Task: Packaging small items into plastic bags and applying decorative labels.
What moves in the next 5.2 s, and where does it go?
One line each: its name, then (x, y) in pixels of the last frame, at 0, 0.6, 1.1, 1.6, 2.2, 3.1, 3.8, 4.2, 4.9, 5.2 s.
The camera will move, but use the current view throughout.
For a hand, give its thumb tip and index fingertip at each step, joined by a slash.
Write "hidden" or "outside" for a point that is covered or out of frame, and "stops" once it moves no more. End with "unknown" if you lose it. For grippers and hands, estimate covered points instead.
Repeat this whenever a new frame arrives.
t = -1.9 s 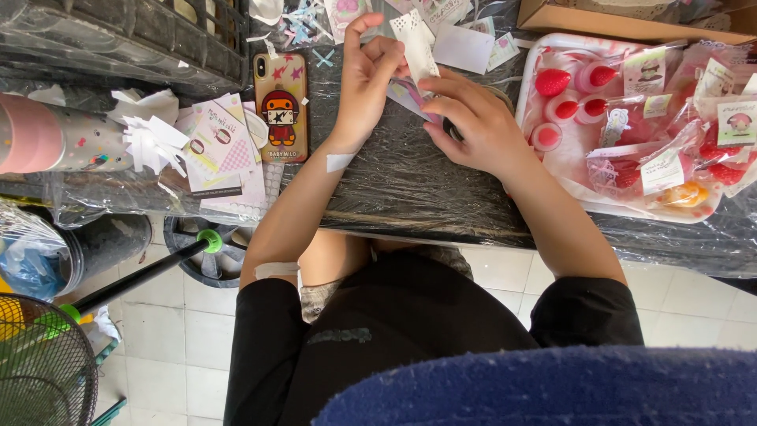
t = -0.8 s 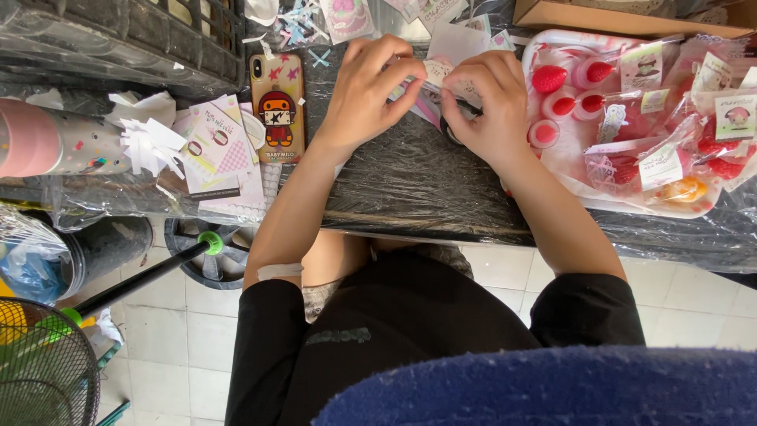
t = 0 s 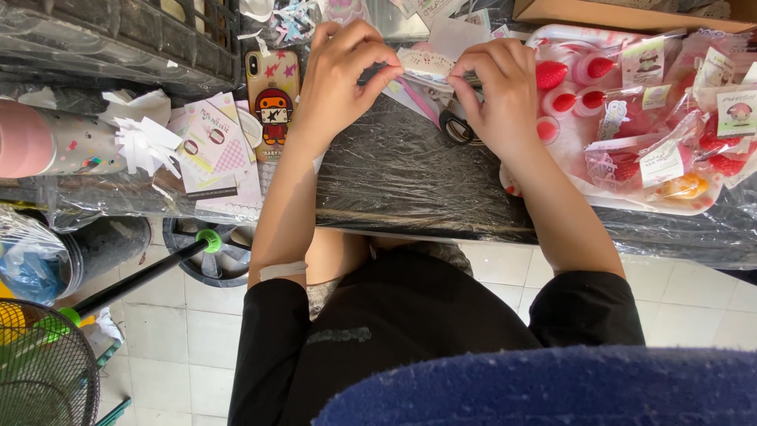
clear plastic bag with strawberry-shaped item and printed header label: (425, 71) (414, 63) (417, 53) (423, 65) (431, 73) (432, 69) (435, 61) (435, 61) (441, 53) (441, 58)
white lace paper doily piece: (425, 60) (412, 50) (421, 57) (423, 79) (432, 91) (431, 85) (429, 79) (428, 85) (409, 72) (407, 70)
left hand: (400, 73)/(391, 64) (376, 44)/(365, 40) (402, 52)/(396, 29) (416, 68)/(419, 57) (425, 87)/(426, 80) (429, 100)/(419, 83) (422, 95)/(431, 51) (417, 89)/(421, 45) (414, 71)/(417, 54) (410, 65)/(409, 58)
right hand: (454, 79)/(463, 77) (465, 62)/(470, 55) (436, 93)/(440, 75) (438, 90)/(439, 77) (439, 88)/(438, 81) (435, 97)/(434, 97) (434, 96)/(442, 74) (435, 93)/(445, 80) (421, 114)/(421, 84) (446, 82)/(459, 53)

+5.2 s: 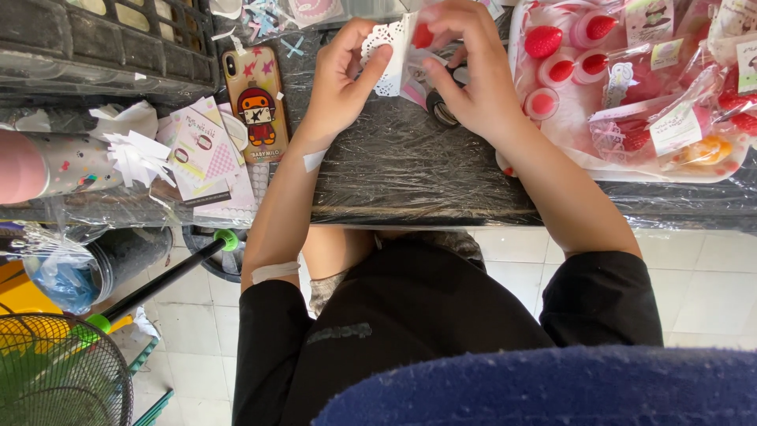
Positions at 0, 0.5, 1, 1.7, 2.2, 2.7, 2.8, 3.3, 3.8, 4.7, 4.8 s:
clear plastic bag with strawberry-shaped item and printed header label: (420, 38) (419, 58) (417, 56) (419, 50) (423, 46) (425, 45) stops
white lace paper doily piece: (386, 54) (385, 44) (377, 37) (371, 35) (370, 32) (367, 30) (367, 29) (365, 26) stops
left hand: (388, 48)/(387, 41) (385, 48)/(383, 37) (377, 40)/(374, 32) (362, 32)/(363, 34) (358, 28)/(359, 33) (352, 25)/(355, 26) (352, 24)/(356, 25) (348, 23)/(351, 26) (345, 18)/(348, 22) (339, 15)/(344, 22) (337, 14)/(343, 20)
right hand: (428, 63)/(436, 31) (429, 58)/(438, 50) (432, 52)/(444, 50) (437, 46)/(449, 45) (444, 39)/(456, 41) (447, 37)/(456, 41) (448, 37)/(456, 41) (449, 35)/(458, 40) (450, 34)/(461, 39) (456, 34)/(469, 43) (457, 33)/(470, 42)

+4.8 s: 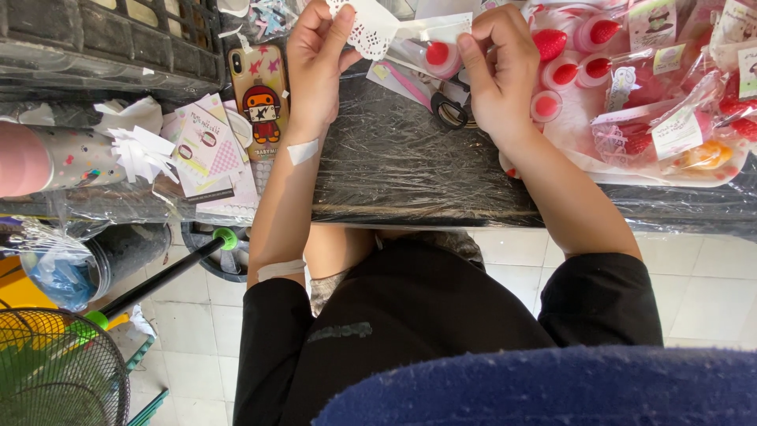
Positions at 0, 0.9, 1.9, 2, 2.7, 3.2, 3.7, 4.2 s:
clear plastic bag with strawberry-shaped item and printed header label: (435, 45) (465, 20) (421, 68) (423, 67) (405, 85) stops
white lace paper doily piece: (368, 24) (334, 8) hidden hidden (355, 71) stops
left hand: (344, 15)/(349, 20) (329, 12)/(322, 2) (383, 57)/(395, 35) (393, 58)/(398, 41) (392, 73)/(390, 49) (392, 63)/(392, 56) (398, 54)/(397, 33) (405, 63)/(404, 54)
right hand: (463, 35)/(475, 44) (503, 13)/(511, 21) (451, 54)/(456, 47) (450, 56)/(453, 40) (434, 64)/(436, 56) (441, 62)/(431, 55) (440, 62)/(429, 59) (435, 66)/(439, 58)

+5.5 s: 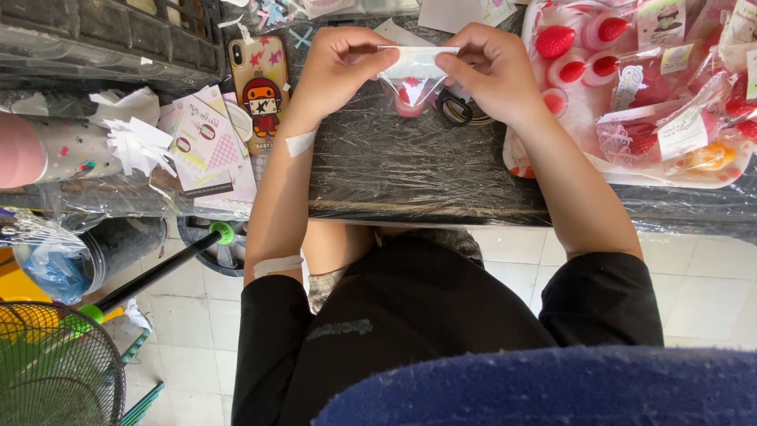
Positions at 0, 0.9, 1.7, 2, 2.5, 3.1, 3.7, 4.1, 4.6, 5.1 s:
clear plastic bag with strawberry-shaped item and printed header label: (413, 75) (439, 63) (432, 43) (430, 38) (422, 44) (423, 45) (421, 51) (420, 58) (423, 60) (429, 54)
left hand: (392, 54)/(396, 53) (424, 64)/(420, 54) (400, 39)/(406, 27) (394, 35)/(402, 26) (392, 32)/(397, 21) (395, 32)/(396, 7) (399, 34)/(403, 17) (407, 51)/(405, 33) (408, 49)/(408, 34) (401, 36)/(410, 25)
right hand: (442, 61)/(445, 56) (469, 32)/(461, 24) (462, 35)/(458, 35) (474, 24)/(461, 34) (462, 35)/(459, 21) (460, 36)/(464, 9) (460, 36)/(457, 23) (460, 37)/(458, 29) (453, 44)/(448, 32) (460, 32)/(454, 29)

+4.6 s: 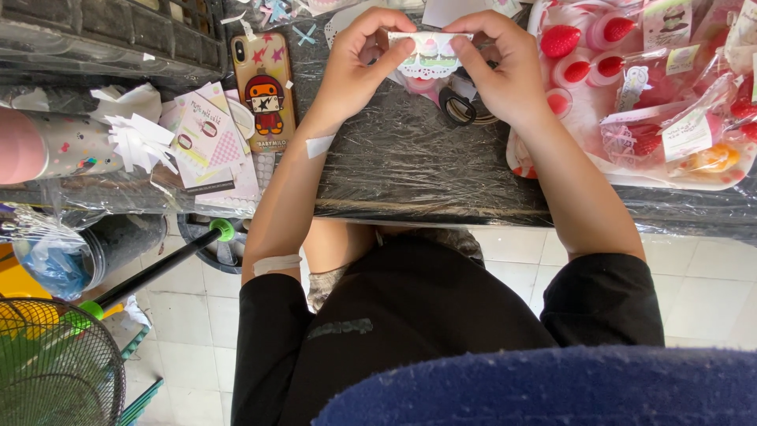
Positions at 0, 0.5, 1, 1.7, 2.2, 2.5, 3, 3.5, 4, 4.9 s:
clear plastic bag with strawberry-shaped item and printed header label: (426, 58) (432, 53) (375, 18) (377, 15) (420, 35) (432, 42) (440, 35) (439, 40) (443, 43) (436, 43)
left hand: (411, 47)/(411, 32) (404, 34)/(413, 23) outside outside (401, 43)/(401, 19) (417, 61)/(417, 48) (422, 69)/(427, 56) (422, 73)/(429, 64) (430, 81)/(427, 68) (424, 75)/(420, 66)
right hand: (456, 43)/(451, 30) (464, 30)/(457, 28) (460, 36)/(448, 19) (456, 40)/(446, 23) (454, 43)/(455, 22) (449, 54)/(453, 37) (434, 75)/(440, 57) (437, 77)/(440, 63) (439, 77)/(441, 67) (434, 76)/(433, 69)

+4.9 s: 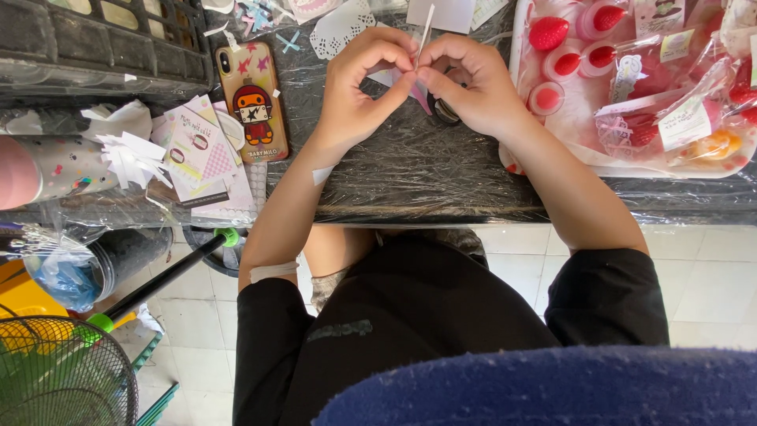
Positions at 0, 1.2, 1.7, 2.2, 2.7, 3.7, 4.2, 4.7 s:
left hand: (411, 75)/(406, 67) (406, 69)/(408, 64) (404, 69)/(386, 53) (408, 68)/(390, 59) (408, 71)/(382, 71) (405, 66)/(382, 66) (411, 84)/(412, 64) (409, 78)/(408, 69)

